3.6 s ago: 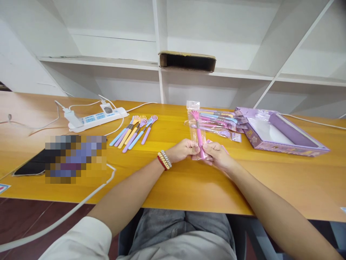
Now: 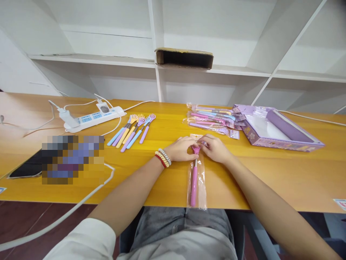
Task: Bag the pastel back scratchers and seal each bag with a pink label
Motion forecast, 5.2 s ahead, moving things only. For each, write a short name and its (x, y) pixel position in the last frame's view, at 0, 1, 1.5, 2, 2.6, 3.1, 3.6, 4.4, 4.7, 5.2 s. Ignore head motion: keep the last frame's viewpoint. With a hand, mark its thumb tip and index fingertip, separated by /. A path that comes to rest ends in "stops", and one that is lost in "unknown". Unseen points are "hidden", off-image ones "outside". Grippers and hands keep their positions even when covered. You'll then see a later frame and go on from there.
pink label: hidden hidden hidden (214, 139) (211, 141) (210, 140) (208, 134) (200, 133) (199, 136) (204, 133)
left hand: (199, 157)/(200, 150) (197, 158)/(198, 150) (190, 139)/(190, 134) (187, 133)/(186, 139) (188, 133)/(187, 140) (188, 132)/(186, 140) (188, 130)/(187, 138) (191, 131)/(190, 137) (193, 134)/(193, 135) (192, 135)/(191, 135)
right hand: (202, 146)/(198, 142) (197, 139)/(195, 138) (198, 136)/(195, 133) (208, 141)/(210, 138) (208, 142)/(211, 143) (203, 145)/(210, 141) (208, 134)/(204, 135) (200, 133)/(203, 135) (200, 137)/(201, 136) (204, 136)/(204, 133)

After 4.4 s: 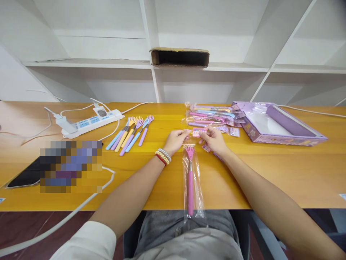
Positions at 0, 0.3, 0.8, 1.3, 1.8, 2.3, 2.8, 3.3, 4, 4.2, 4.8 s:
pink label: (199, 133) (198, 136) (204, 133) (197, 134) (195, 133) (194, 133) (194, 134) (194, 135) (193, 137) (192, 138) (191, 140)
right hand: (199, 133)/(202, 134) (199, 137)/(200, 135) (203, 135)/(203, 132) (198, 136)/(199, 137) (200, 134)/(197, 132) (199, 133)/(197, 133) (199, 133)/(196, 131) (198, 134)/(196, 133) (200, 136)/(195, 132) (199, 136)/(197, 136) (198, 138)/(194, 137)

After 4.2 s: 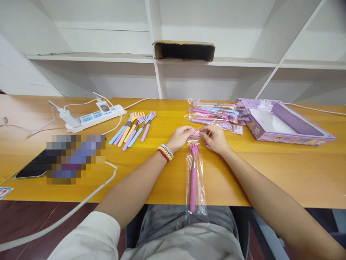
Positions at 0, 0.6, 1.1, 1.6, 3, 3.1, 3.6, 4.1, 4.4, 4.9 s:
pink back scratcher in clear bag: (194, 174) (194, 173) (194, 173) (193, 174) (194, 174) (194, 174) (194, 175) (194, 174) (194, 172) (192, 155)
pink label: (195, 134) (193, 137) (194, 137) (194, 138) (195, 139) (195, 139) (196, 138) (197, 137) (196, 137) (203, 128)
left hand: (195, 130)/(196, 132) (193, 133)/(195, 131) (195, 132)/(195, 131) (195, 134)/(194, 131) (193, 137)/(198, 137) (192, 139)/(198, 136) (193, 139)/(197, 138) (193, 139)/(199, 138) (193, 138)/(196, 138) (185, 135)/(192, 127)
right hand: (202, 133)/(199, 132) (201, 135)/(197, 133) (201, 135)/(199, 133) (199, 133)/(200, 138) (203, 136)/(196, 137) (203, 136)/(196, 137) (202, 140)/(197, 131) (200, 140)/(196, 138) (200, 139)/(197, 140) (209, 131)/(205, 130)

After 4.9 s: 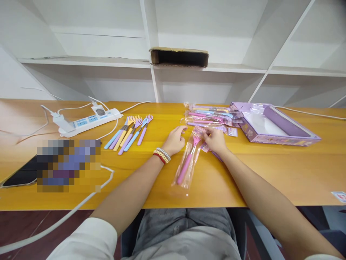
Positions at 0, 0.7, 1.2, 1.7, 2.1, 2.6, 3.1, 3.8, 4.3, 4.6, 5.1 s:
pink back scratcher in clear bag: (189, 158) (198, 137) (197, 137) (198, 131) (199, 124) (212, 108) (211, 112) stops
pink label: (198, 131) (220, 124) (219, 124) (219, 124) (222, 122) hidden hidden hidden hidden hidden hidden
left hand: (181, 138)/(188, 130) (174, 146)/(169, 151) (172, 152)/(176, 145) (179, 140)/(177, 138) (175, 125)/(168, 119) (194, 102)/(195, 103) (198, 109)/(197, 112) (198, 118)/(199, 111) (180, 138)/(180, 138) (182, 141)/(183, 140) (173, 133)/(171, 131)
right hand: (204, 134)/(201, 133) (223, 126)/(222, 126) (221, 127)/(221, 127) (221, 125)/(220, 125) (221, 125)/(226, 117) (234, 112)/(233, 109) (226, 116)/(230, 117) (217, 125)/(222, 116) (207, 147)/(210, 141) (203, 144)/(208, 142) (205, 141)/(208, 141)

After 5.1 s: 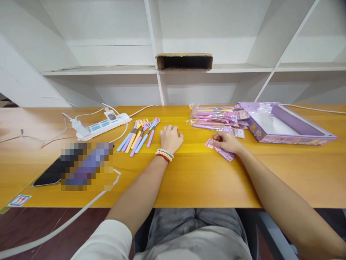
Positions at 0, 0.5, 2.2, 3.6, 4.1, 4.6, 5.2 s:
purple back scratcher: (153, 132) (153, 127) (168, 129) (173, 134) (173, 133) (168, 128) (200, 138)
empty clear plastic bag: hidden hidden (264, 111) (268, 120) (254, 96) (185, 134) (183, 142)
left hand: (180, 135)/(178, 132) (169, 134)/(160, 133) (167, 135)/(164, 136) (175, 136)/(171, 138) (175, 136)/(172, 140) (169, 128)/(170, 137) (199, 144)/(194, 147)
right hand: (211, 142)/(215, 142) (212, 142)/(215, 142) (268, 110)/(265, 111) (271, 126)/(278, 123) (256, 108)/(257, 107) (200, 148)/(195, 141) (198, 142)/(197, 148)

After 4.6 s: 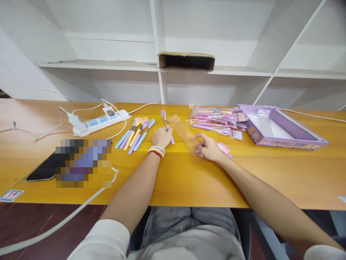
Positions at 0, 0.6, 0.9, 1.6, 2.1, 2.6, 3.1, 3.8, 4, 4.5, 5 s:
purple back scratcher: (168, 127) (200, 139) (210, 135) (210, 141) (206, 143) (223, 133) (210, 137) (204, 145) (203, 148) (203, 149) (204, 146)
empty clear plastic bag: (185, 134) (183, 142) (183, 142) (180, 140) (181, 141) (188, 132) (189, 129) (180, 124) stops
left hand: (170, 127)/(170, 137) (199, 144)/(193, 147) (201, 147)/(198, 148) (194, 147)/(190, 141) (193, 145)/(190, 140) (191, 132)/(191, 144) (196, 143)/(188, 127) (185, 133)/(184, 126) (184, 129)/(183, 126) (187, 129)/(185, 127) (191, 131)/(188, 125)
right hand: (199, 148)/(195, 141) (198, 142)/(197, 149) (205, 134)/(205, 144) (205, 139)/(207, 147) (203, 153)/(207, 155) (207, 137)/(215, 140) (199, 145)/(207, 146) (203, 146)/(203, 149) (202, 148)/(203, 151) (199, 148)/(202, 153) (200, 144)/(202, 149)

